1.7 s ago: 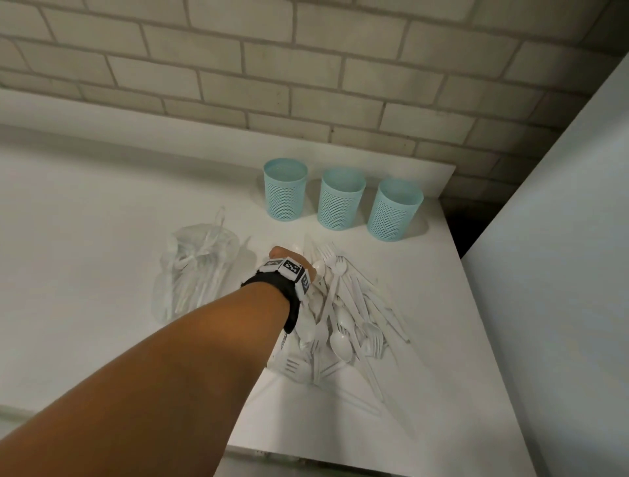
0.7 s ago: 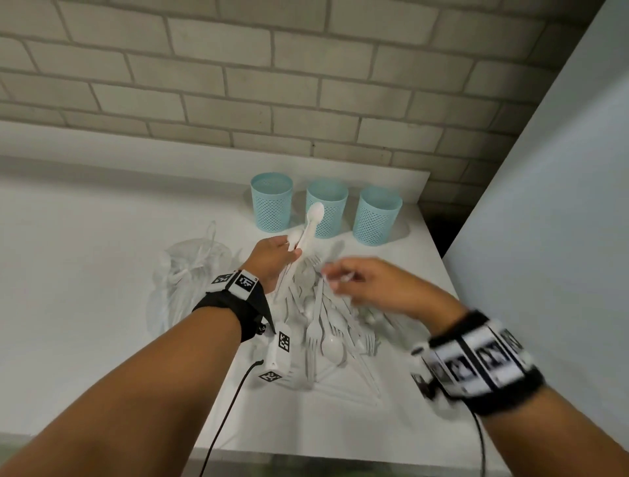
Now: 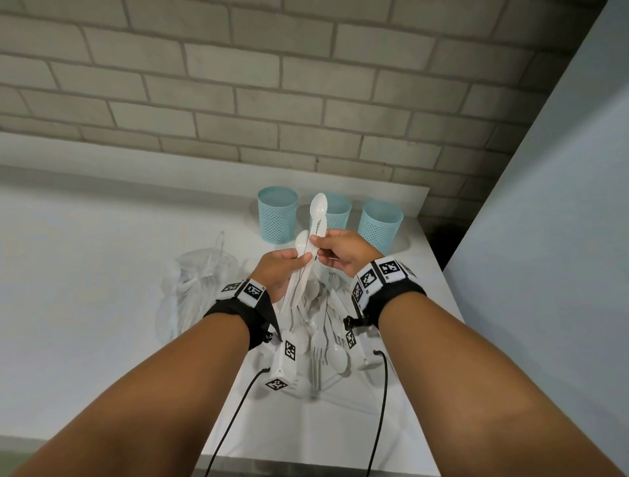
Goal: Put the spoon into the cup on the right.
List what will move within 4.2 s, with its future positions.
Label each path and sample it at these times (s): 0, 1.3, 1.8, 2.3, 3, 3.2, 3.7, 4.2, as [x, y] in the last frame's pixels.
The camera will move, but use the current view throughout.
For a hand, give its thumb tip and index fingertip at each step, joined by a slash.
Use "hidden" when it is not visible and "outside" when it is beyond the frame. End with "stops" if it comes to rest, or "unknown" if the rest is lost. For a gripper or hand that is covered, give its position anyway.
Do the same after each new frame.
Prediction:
white plastic spoon: [316, 220] [261, 187] [279, 193] [280, 195] [302, 210] [312, 214] [317, 230] hidden
white plastic spoon: [299, 256] [256, 214] [272, 218] [272, 216] [292, 225] [300, 227] [312, 222] hidden
white plastic knife: [317, 241] [285, 202] [298, 200] stops
white plastic fork: hidden [281, 266] [296, 274] [319, 233] [340, 204] [331, 202] stops
left hand: [310, 257]/[313, 253] [265, 215]/[268, 208] [283, 221]/[286, 214] [288, 220]/[290, 220] [305, 235]/[304, 222] [307, 238]/[312, 218] [313, 225]/[323, 218] [330, 244]/[332, 244]
right hand: [310, 239]/[310, 239] [292, 193]/[297, 201] [315, 258]/[317, 271] [333, 236]/[333, 234] [349, 186]/[357, 182] [340, 177]/[352, 171] [336, 201]/[339, 200] [332, 211]/[329, 226]

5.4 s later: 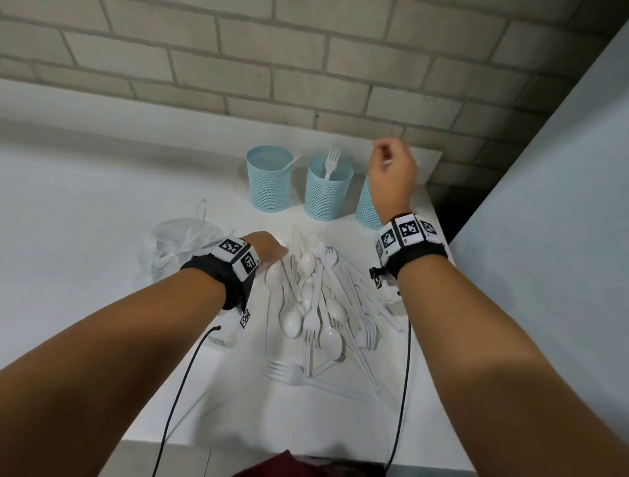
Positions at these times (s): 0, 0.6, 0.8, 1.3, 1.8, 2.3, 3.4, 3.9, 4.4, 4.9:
white plastic fork: hidden hidden hidden [302, 214] [324, 166] [342, 167] [346, 167] [341, 176] [363, 157] [347, 199]
white plastic fork: hidden hidden hidden [318, 226] [330, 189] [328, 185] [333, 185] [328, 195] [331, 192] [323, 187]
white plastic fork: hidden hidden hidden hidden [314, 198] [309, 188] [319, 185] [318, 190] [317, 188] [310, 189]
white plastic spoon: hidden hidden hidden [290, 222] [283, 182] [286, 167] [299, 159] [302, 169] [302, 167] [291, 166]
white plastic knife: hidden hidden hidden hidden [302, 210] [299, 194] [309, 191] [309, 199] [308, 216] [304, 217]
pile of white plastic cutlery: [322, 305] [322, 305] [315, 312] [312, 304] [324, 337] stops
left hand: [284, 248]/[272, 266] [301, 255]/[297, 262] [302, 243]/[301, 248] [304, 231]/[301, 235] [304, 207]/[307, 199] [311, 184]/[315, 180] [320, 182]/[318, 170] [321, 187]/[324, 179] [323, 190]/[324, 193] [318, 187]/[318, 186]
right hand: [379, 152]/[373, 146] [308, 254]/[327, 253] [306, 250]/[318, 251] [303, 234]/[307, 234] [315, 195]/[313, 185] [316, 181]/[313, 175] [328, 169]/[317, 170] [339, 162]/[325, 169] [370, 145]/[365, 140] [336, 166]/[336, 175]

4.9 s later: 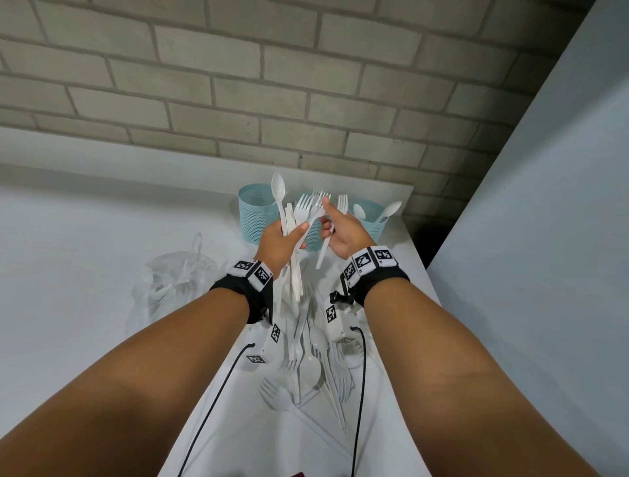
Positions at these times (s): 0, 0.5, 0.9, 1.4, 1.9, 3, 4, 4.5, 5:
white plastic fork: [332, 230] [343, 224] [343, 224] [342, 219] [360, 189] hidden [325, 198] stops
white plastic fork: [310, 220] [331, 219] [346, 218] [345, 213] [358, 187] hidden [313, 198] stops
white plastic fork: [299, 222] [297, 226] [302, 225] [313, 231] [337, 191] hidden [299, 196] stops
white plastic spoon: [281, 203] [282, 203] [286, 203] [298, 204] [278, 197] [297, 195] [415, 181] hidden hidden
white plastic spoon: hidden hidden hidden hidden hidden hidden [309, 267] [307, 274] [310, 284]
white plastic knife: [294, 248] [292, 252] [295, 253] [301, 256] [294, 245] [299, 246] [320, 258] [318, 254] [294, 235]
white plastic knife: hidden hidden hidden hidden [289, 249] [292, 250] [314, 265] [314, 250] [292, 237]
left hand: [306, 220]/[305, 219] [305, 223]/[306, 230] [306, 220]/[314, 232] [316, 221]/[326, 232] [301, 210]/[311, 218] [309, 207]/[323, 221] [327, 239]/[341, 236] [323, 236]/[333, 224] [295, 221]/[287, 210]
right hand: [321, 201]/[321, 209] [343, 204]/[338, 204] [326, 203]/[332, 201] [321, 200]/[322, 210] [360, 161]/[349, 168] [310, 158]/[314, 159] [428, 161]/[429, 165] [377, 200]/[387, 198] [322, 256]/[332, 260]

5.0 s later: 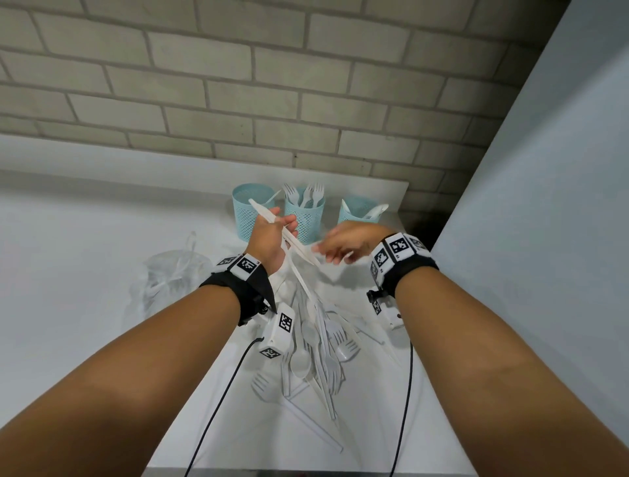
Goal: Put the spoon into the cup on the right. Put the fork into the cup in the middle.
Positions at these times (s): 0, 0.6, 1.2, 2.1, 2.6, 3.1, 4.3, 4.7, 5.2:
white plastic spoon: [300, 279] [320, 221] [389, 175] [374, 209] stops
white plastic knife: [285, 232] [271, 227] [294, 231] [301, 244] [325, 243] [333, 257] [279, 142] [260, 192] [260, 192]
white plastic knife: [283, 234] [269, 229] [290, 230] [287, 239] [275, 240] [269, 235] [279, 140] [255, 190] hidden
left hand: [285, 218]/[278, 207] [260, 212]/[268, 206] [283, 214]/[284, 206] [294, 215]/[301, 222] [271, 213]/[281, 218] [249, 214]/[263, 218] [261, 273]/[268, 268] [274, 282]/[266, 277] [285, 416]/[319, 314]
right hand: [312, 252]/[322, 256] [318, 226]/[315, 240] [370, 176]/[373, 169] [286, 200]/[286, 213] [314, 201]/[311, 214] [302, 245]/[302, 249] [283, 127]/[273, 121] [274, 162]/[268, 148] [344, 285]/[355, 280]

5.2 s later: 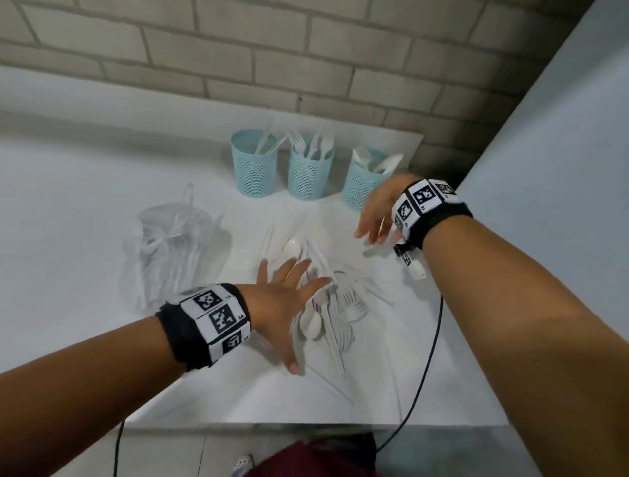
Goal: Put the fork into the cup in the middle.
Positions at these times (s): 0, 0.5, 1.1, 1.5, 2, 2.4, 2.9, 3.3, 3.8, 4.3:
white plastic knife: hidden hidden hidden [333, 202] [343, 202] [326, 202] [323, 197] [313, 196] [304, 167] [281, 104]
white plastic fork: hidden hidden hidden hidden [298, 182] [287, 180] [291, 200] [298, 198] [250, 182] [240, 182]
white plastic spoon: hidden hidden hidden hidden hidden [320, 223] [322, 235] [316, 236] [285, 218] [265, 218]
pile of white plastic cutlery: [322, 305] [334, 306] [345, 279] [322, 269] stops
left hand: [297, 374]/[329, 275] [314, 362]/[346, 303] [325, 281]/[332, 259] [314, 239]/[314, 231] [293, 196]/[296, 195] [291, 188]/[289, 185] [298, 196]/[314, 199] [305, 194]/[313, 196] [253, 174]/[269, 183] [244, 177]/[252, 171]
right hand: [356, 244]/[366, 239] [364, 300]/[386, 285] [320, 272]/[337, 272] [335, 222]/[331, 223] [340, 196]/[336, 196] [306, 213]/[303, 212] [315, 192]/[306, 197] [308, 191]/[317, 176] [301, 167]/[298, 164] [273, 102]/[270, 108]

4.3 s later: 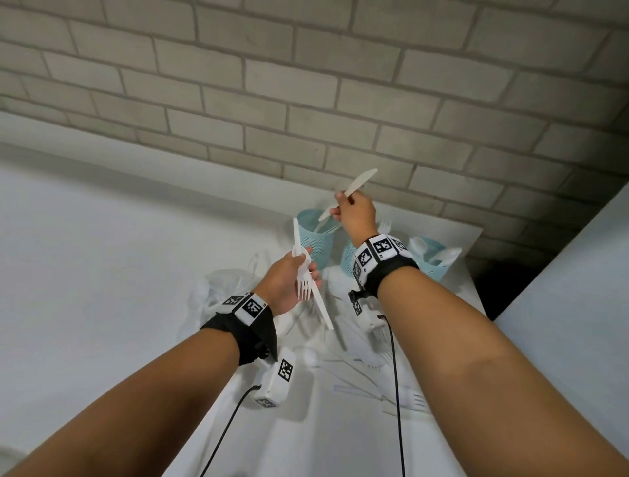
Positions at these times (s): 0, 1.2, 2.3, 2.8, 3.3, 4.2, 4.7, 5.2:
white plastic knife: [348, 194] [312, 219] stops
white plastic fork: [301, 259] [358, 269] [369, 228] [369, 228] [369, 228] [369, 228] [369, 228] hidden
white plastic spoon: [317, 295] [335, 306] [338, 304] [437, 231] [445, 255] stops
bunch of white plastic forks and knives: hidden hidden hidden hidden [361, 328] hidden hidden [374, 258]
small bunch of white plastic cutlery: hidden hidden hidden hidden [321, 299] [333, 305] [331, 316] [335, 282]
left hand: [305, 255]/[313, 250] [341, 260]/[353, 272] [321, 240]/[360, 261] [353, 274]/[356, 279] [315, 292]/[306, 275] [327, 304]/[321, 303] [333, 315]/[330, 310] [342, 283]/[346, 288]
right hand: [341, 192]/[337, 196] [369, 267]/[366, 261] [339, 256]/[350, 270] [474, 210]/[469, 215] [458, 232]/[462, 230] [351, 317]/[362, 316] [337, 315]/[348, 314] [365, 271]/[359, 271]

